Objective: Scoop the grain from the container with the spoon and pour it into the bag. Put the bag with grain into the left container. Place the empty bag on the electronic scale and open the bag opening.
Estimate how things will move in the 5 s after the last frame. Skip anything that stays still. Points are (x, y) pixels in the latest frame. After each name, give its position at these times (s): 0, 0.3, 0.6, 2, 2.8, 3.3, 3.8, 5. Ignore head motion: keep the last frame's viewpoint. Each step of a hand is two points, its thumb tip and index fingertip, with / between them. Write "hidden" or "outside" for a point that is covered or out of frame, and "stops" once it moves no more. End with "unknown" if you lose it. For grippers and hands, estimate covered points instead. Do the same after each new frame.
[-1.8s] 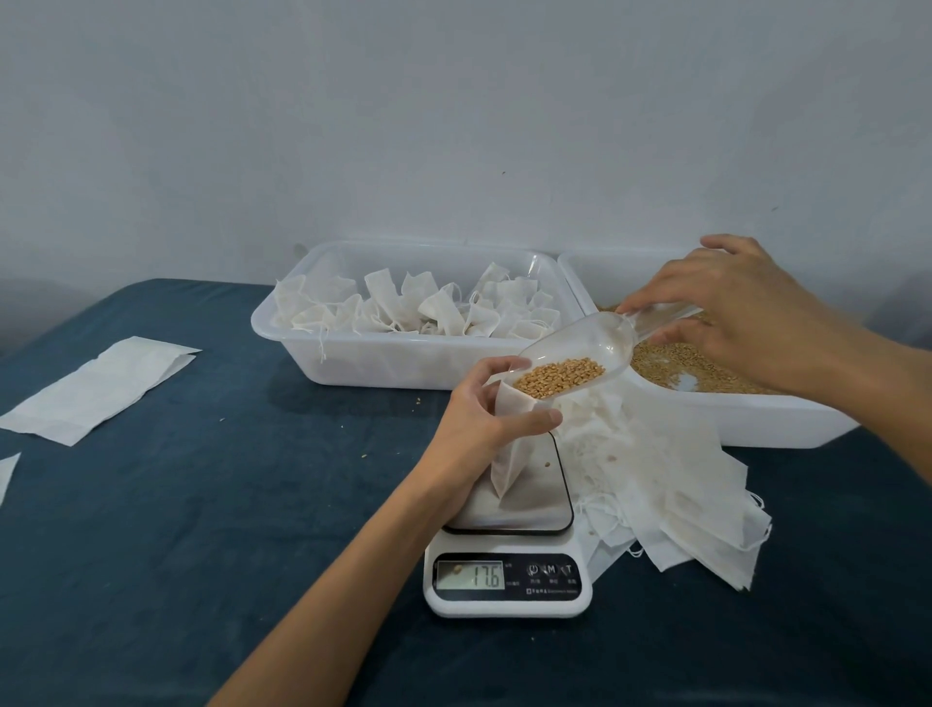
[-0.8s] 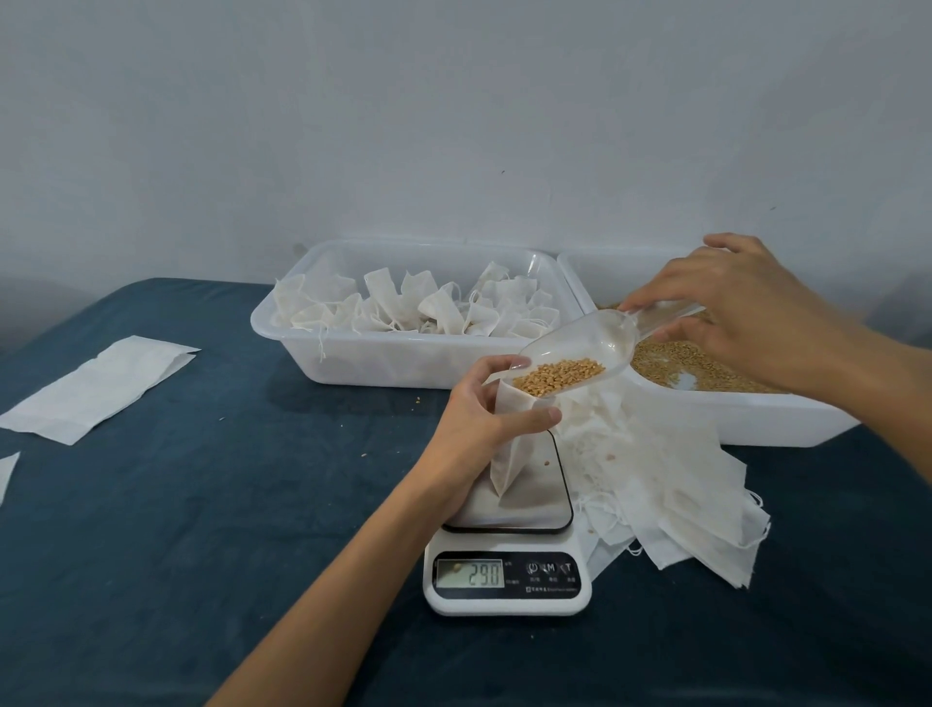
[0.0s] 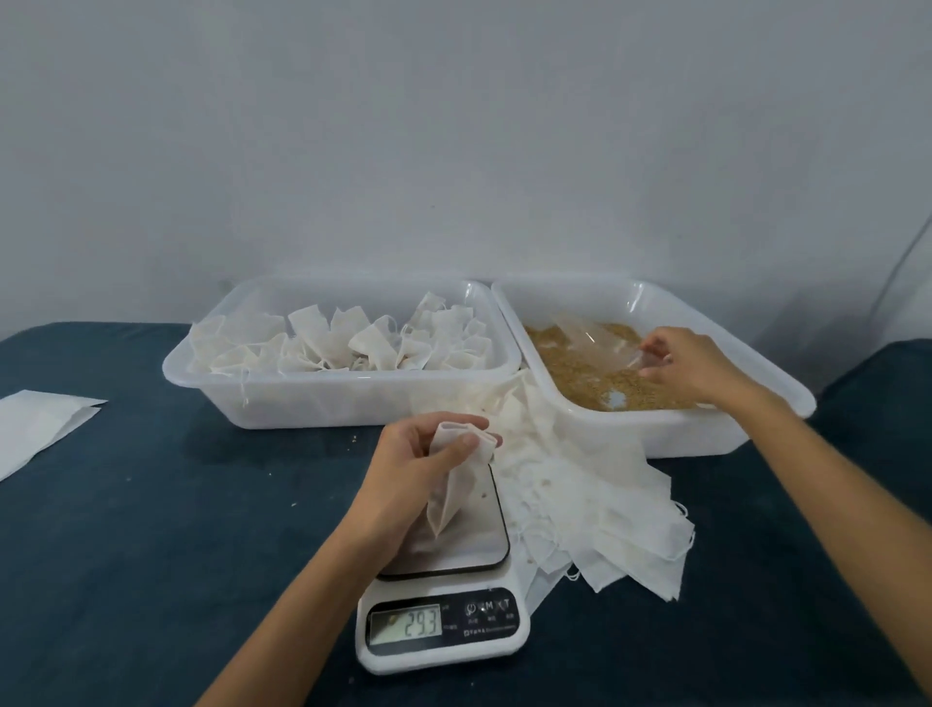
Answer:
clear plastic scoop: (600, 344) (607, 387) (622, 386) stops
white drawstring bag: (456, 478) (458, 468) (444, 444) hidden hidden hidden hidden hidden
white drawstring bag: hidden hidden hidden hidden (453, 385) (468, 405) (459, 406) (460, 390)
left hand: (475, 435)/(489, 426) (468, 420)/(483, 416) (437, 391)/(458, 385) (431, 430)/(428, 436) (398, 362)/(408, 362) (466, 393)/(452, 426) (441, 392)/(440, 431) (450, 396)/(428, 371)
right hand: (639, 373)/(637, 354) (655, 394)/(651, 392) (586, 331)/(594, 345) (550, 334)/(546, 371) (552, 330)/(549, 361) (459, 384)/(473, 394) (466, 400)/(476, 397) (484, 375)/(479, 379)

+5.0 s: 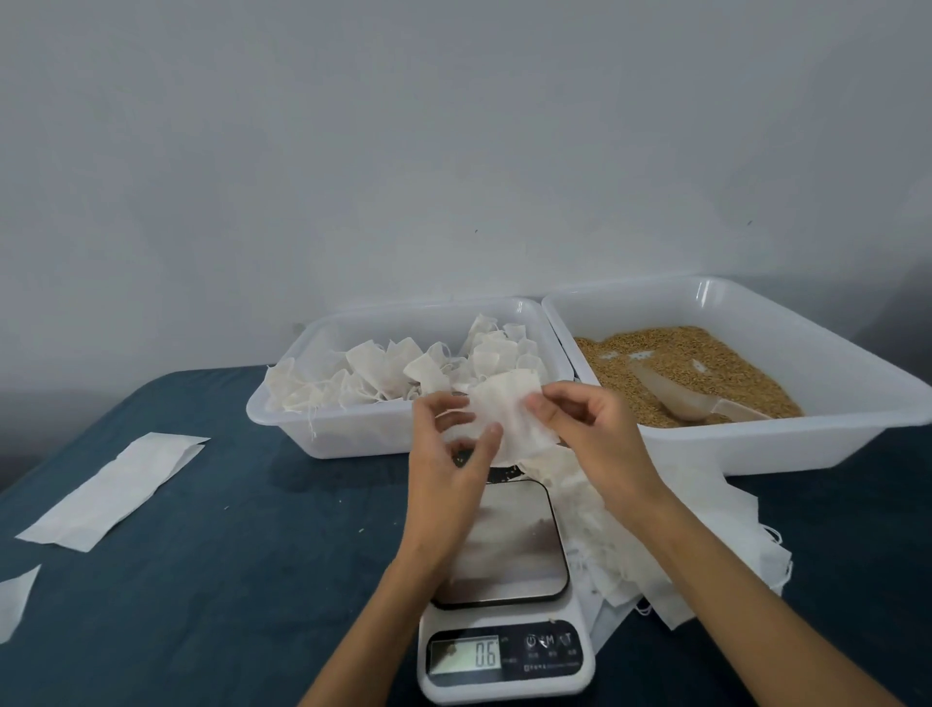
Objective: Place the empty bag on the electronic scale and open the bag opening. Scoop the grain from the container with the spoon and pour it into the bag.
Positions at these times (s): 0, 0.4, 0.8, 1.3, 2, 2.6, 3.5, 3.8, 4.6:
clear plastic scoop: (681, 398) (681, 398) (681, 398) (681, 398) (681, 398) (681, 398) (708, 366) (676, 406) (679, 370)
white drawstring bag: (505, 415) (499, 421) (506, 418) (495, 412) (508, 418) (513, 458) (492, 445) stops
left hand: (496, 422)/(472, 399) (478, 426)/(464, 418) (460, 439)/(465, 450) (457, 429)/(478, 402) (459, 441)/(467, 382) (554, 467)/(529, 456) (529, 452)/(515, 439) (529, 453)/(515, 434) (531, 456)/(518, 442)
right hand: (528, 399)/(523, 403) (529, 401)/(533, 404) (534, 396)/(538, 399) (531, 396)/(523, 419) (539, 393)/(558, 435) (579, 320)/(585, 354) (773, 346)/(750, 341) (713, 400)/(692, 396) (745, 359)/(725, 358)

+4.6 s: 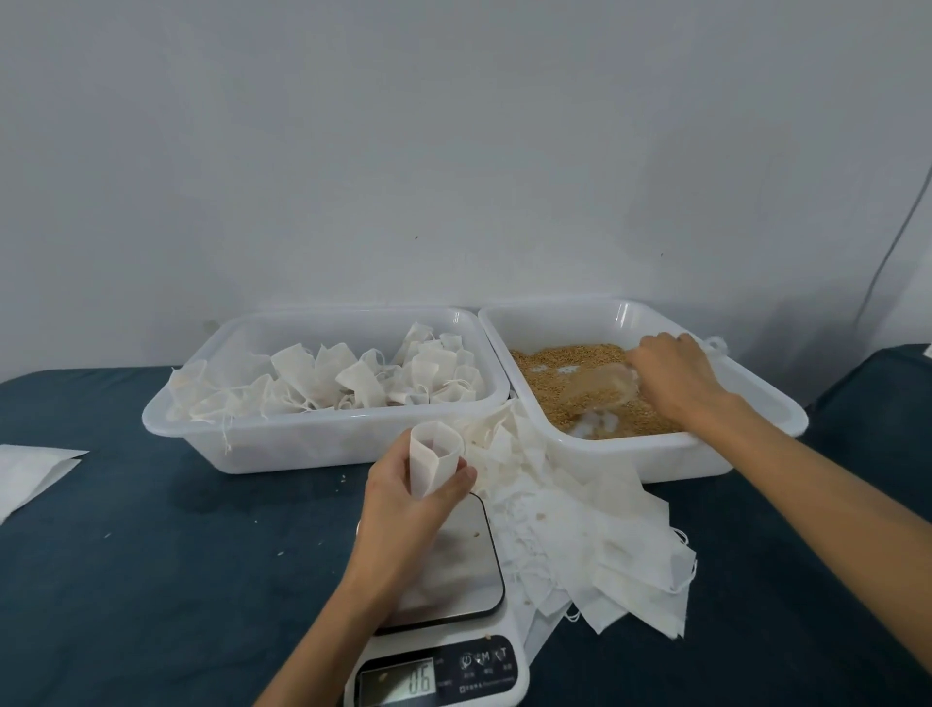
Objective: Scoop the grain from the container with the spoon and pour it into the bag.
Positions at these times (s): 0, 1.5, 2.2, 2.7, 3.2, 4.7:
clear plastic scoop: (604, 385) (517, 398) (500, 406) (496, 413) (478, 404) hidden
white drawstring bag: (434, 459) (439, 464) (446, 474) (445, 476) (434, 480) (369, 343)
left hand: (471, 469)/(457, 455) (478, 478)/(458, 456) (485, 475)/(463, 444) (481, 473)/(458, 447) (475, 477)/(452, 452) (365, 315)/(388, 316)
right hand: (659, 377)/(642, 376) (561, 399)/(542, 362) (555, 383)/(527, 351) (551, 395)/(521, 362) (549, 370)/(517, 349) (537, 357)/(533, 360)

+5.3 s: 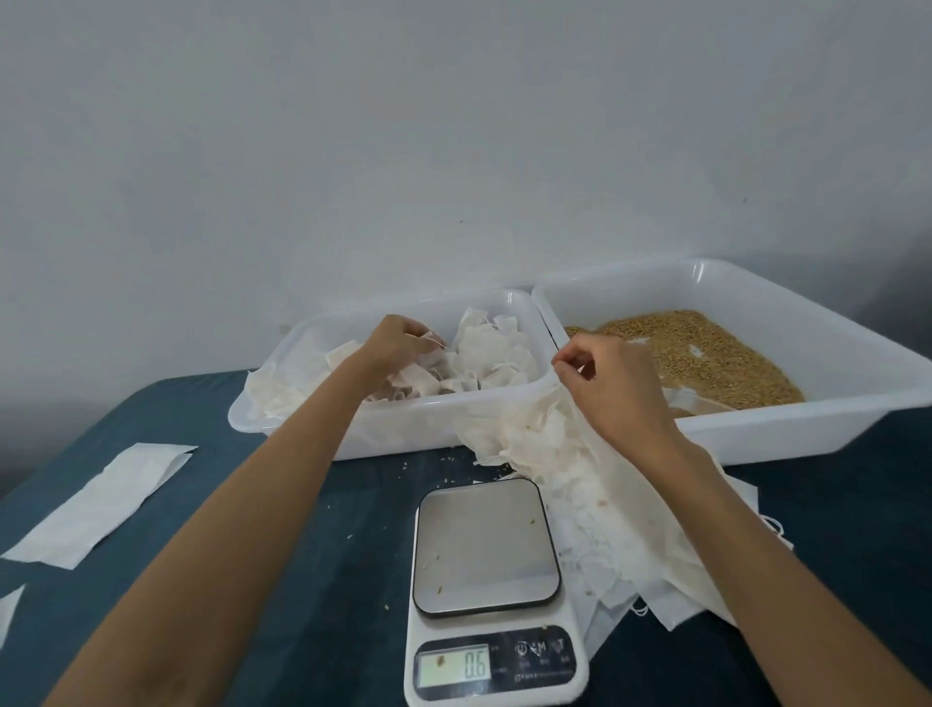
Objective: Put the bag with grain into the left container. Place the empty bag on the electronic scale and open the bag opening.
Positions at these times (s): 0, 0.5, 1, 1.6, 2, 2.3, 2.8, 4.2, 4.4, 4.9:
white drawstring bag: hidden hidden (491, 448) (469, 425) (430, 419) (419, 403) (476, 429) (483, 450) stops
stained white drawstring bag: hidden hidden hidden (495, 489) (461, 515) stops
left hand: (429, 349)/(436, 352) (435, 454)/(435, 473) (482, 435)/(483, 438) (421, 419)/(422, 403) (399, 413)/(403, 398) (377, 403)/(411, 370) (448, 429)/(455, 422) (464, 429)/(470, 444) (459, 426)/(468, 446) (464, 449)/(470, 443)
right hand: (561, 360)/(554, 362) (555, 367)/(549, 369) (552, 370)/(547, 373) (543, 349)/(536, 346) (473, 393)/(472, 401) (487, 359)/(466, 371) (487, 424)/(499, 433) (489, 431)/(497, 435) (499, 410)/(499, 410) (495, 421)/(505, 405)

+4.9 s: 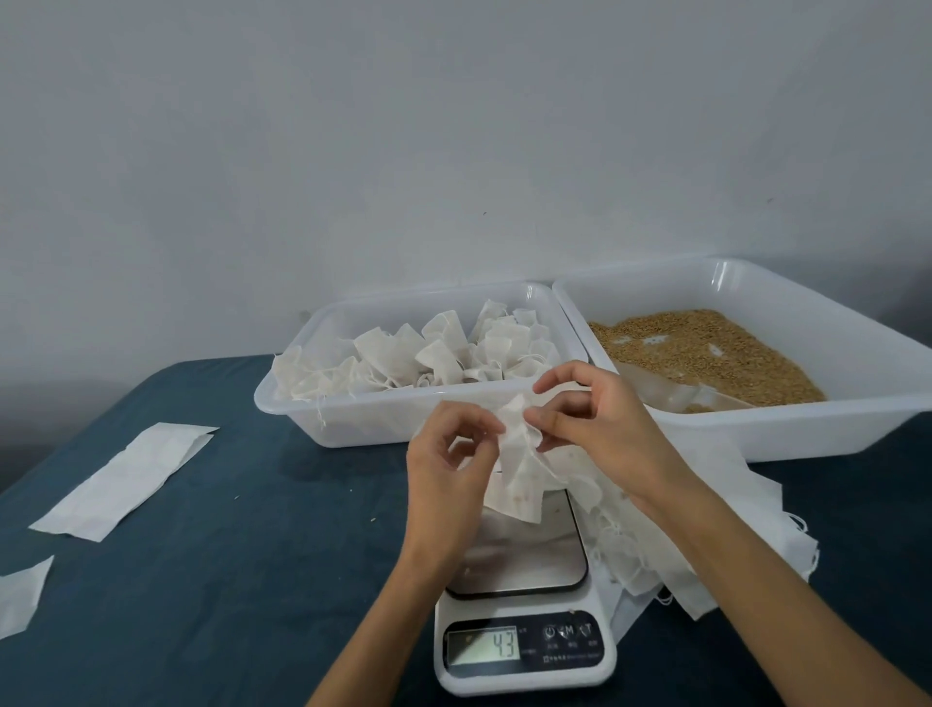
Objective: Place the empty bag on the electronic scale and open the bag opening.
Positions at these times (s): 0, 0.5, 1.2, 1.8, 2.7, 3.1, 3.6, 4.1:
white drawstring bag: (517, 436) (513, 431) (485, 416) (493, 427) (494, 431) (424, 410) (462, 420) (551, 450)
stained white drawstring bag: (513, 497) (513, 497) (513, 497) (513, 497) (513, 497) (485, 459) (448, 461) (448, 461)
left hand: (493, 435)/(501, 429) (491, 416)/(500, 419) (494, 407)/(465, 378) (450, 400)/(462, 405) (500, 439)/(494, 388) (452, 404)/(441, 398) (499, 416)/(478, 413) (588, 442)/(586, 429)
right hand: (526, 409)/(536, 393) (531, 406)/(527, 412) (515, 415)/(518, 407) (512, 409)/(521, 425) (501, 377)/(496, 413) (512, 455)/(522, 470) (554, 415)/(534, 417) (548, 406)/(561, 429)

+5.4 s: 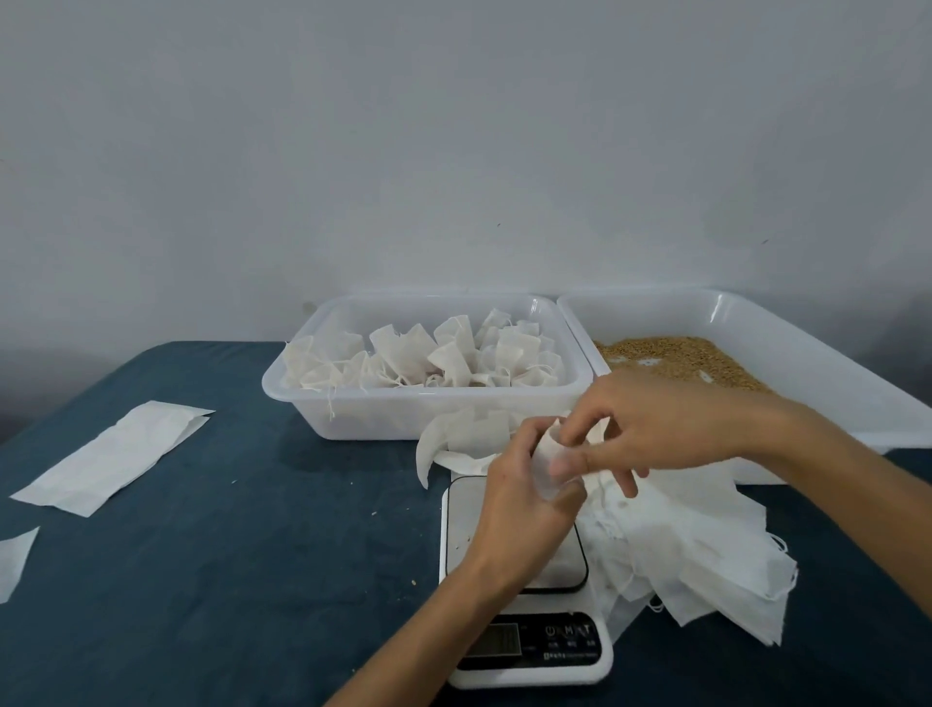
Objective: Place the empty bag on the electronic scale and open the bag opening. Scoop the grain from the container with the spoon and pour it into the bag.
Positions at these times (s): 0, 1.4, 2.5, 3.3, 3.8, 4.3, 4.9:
clear plastic scoop: hidden (673, 391) (647, 386) (657, 345) (605, 391) (611, 399) (598, 399)
white drawstring bag: (553, 464) (525, 457) (518, 454) (519, 454) (527, 454) stops
left hand: (574, 475)/(578, 433) (567, 459)/(553, 428) (559, 457)/(545, 426) (562, 456)/(545, 425) (567, 459)/(551, 428) (569, 461)/(553, 427) (569, 455)/(546, 420)
right hand: (539, 451)/(584, 476) (721, 414)/(740, 403) (657, 412)/(675, 424) (703, 358)/(699, 369) (679, 381)/(661, 373) (685, 365)/(662, 354) (674, 361)/(648, 345)

